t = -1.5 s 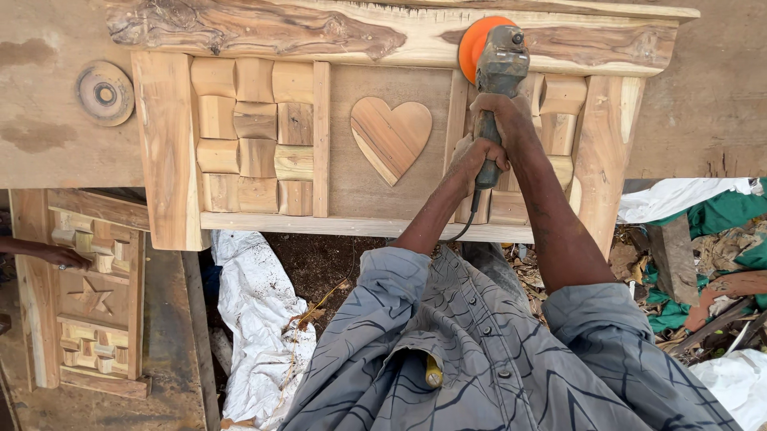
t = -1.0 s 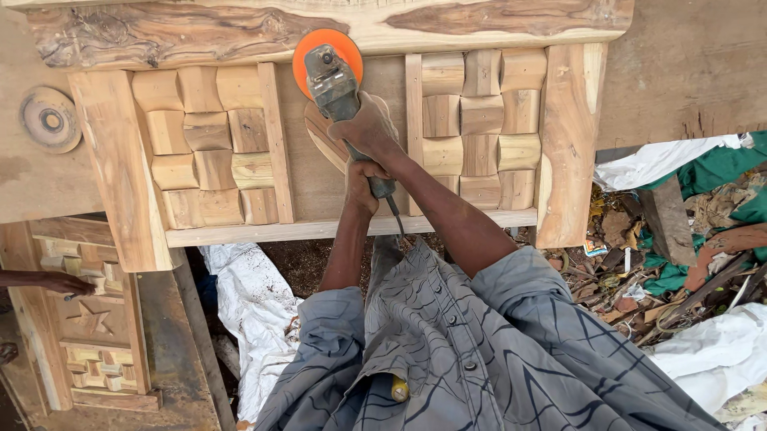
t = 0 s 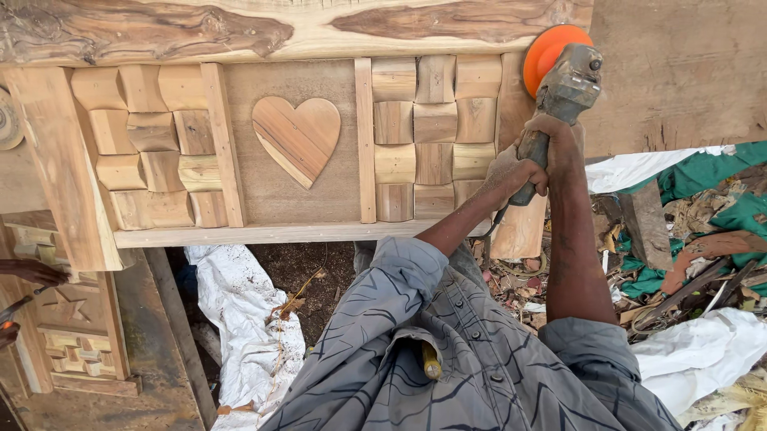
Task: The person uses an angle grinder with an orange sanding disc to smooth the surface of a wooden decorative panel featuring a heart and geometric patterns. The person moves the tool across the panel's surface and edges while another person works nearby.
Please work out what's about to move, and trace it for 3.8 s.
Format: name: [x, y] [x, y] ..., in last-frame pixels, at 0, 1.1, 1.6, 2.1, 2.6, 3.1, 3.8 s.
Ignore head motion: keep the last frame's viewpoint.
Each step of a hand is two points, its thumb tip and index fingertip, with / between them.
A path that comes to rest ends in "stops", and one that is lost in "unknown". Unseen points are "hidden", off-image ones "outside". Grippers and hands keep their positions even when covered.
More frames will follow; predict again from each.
angle grinder with orange sanding disc: [561, 91] [524, 25] outside outside outside outside [143, 53]
left hand: [539, 169]/[541, 186] [533, 117]/[531, 133] [418, 68]/[420, 80] [213, 25]/[217, 28] [260, 34]/[266, 41] [364, 68]/[362, 72] [243, 108]/[249, 113]
right hand: [534, 121]/[533, 120] [508, 56]/[507, 55] [359, 4]/[364, 12] outside outside [274, 18]/[282, 20] [138, 98]/[152, 95]

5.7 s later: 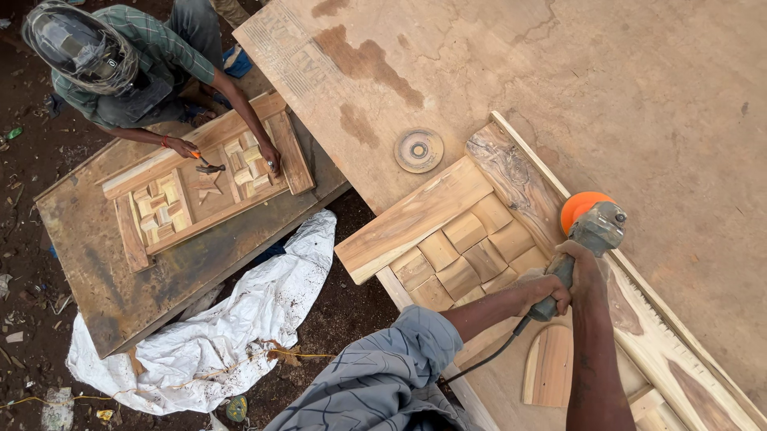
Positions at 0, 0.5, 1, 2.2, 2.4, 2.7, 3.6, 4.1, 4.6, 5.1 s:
angle grinder with orange sanding disc: [591, 237] [690, 409] [625, 254] outside [715, 427] [666, 340] [762, 418] [670, 252] [731, 391] outside
left hand: [565, 305]/[563, 308] outside [569, 310]/[566, 310] outside outside [646, 409]/[643, 413] unknown
right hand: [563, 246]/[566, 247] [662, 398]/[658, 397] [598, 262]/[604, 263] outside outside [641, 340]/[640, 340] [735, 405]/[722, 406] [645, 262]/[641, 270] [712, 403]/[709, 398] outside

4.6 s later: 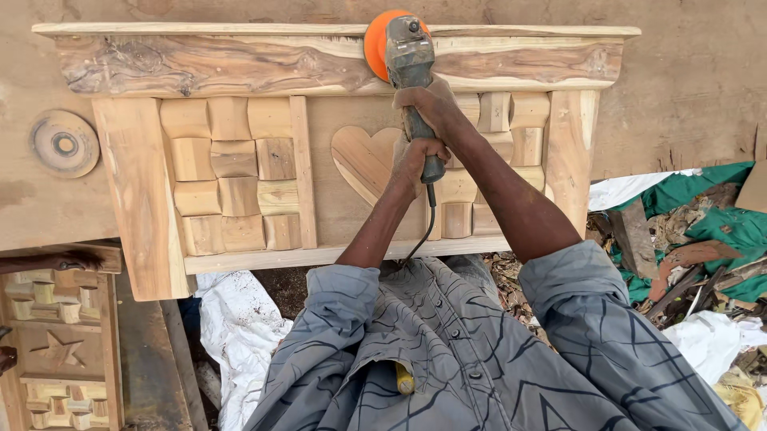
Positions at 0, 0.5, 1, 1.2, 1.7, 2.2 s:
angle grinder with orange sanding disc: [410, 69] [562, 66] [596, 94] [473, 98] [510, 91] [567, 123]
left hand: [445, 150]/[445, 153] [564, 148]/[562, 161] [579, 174]/[576, 184] [492, 184]/[493, 189] [521, 179]/[521, 183] [577, 198]/[562, 182]
right hand: [402, 100]/[406, 94] [555, 90]/[556, 89] [579, 114]/[577, 116] [469, 127]/[471, 111] [502, 124]/[506, 104] [559, 148]/[554, 145]

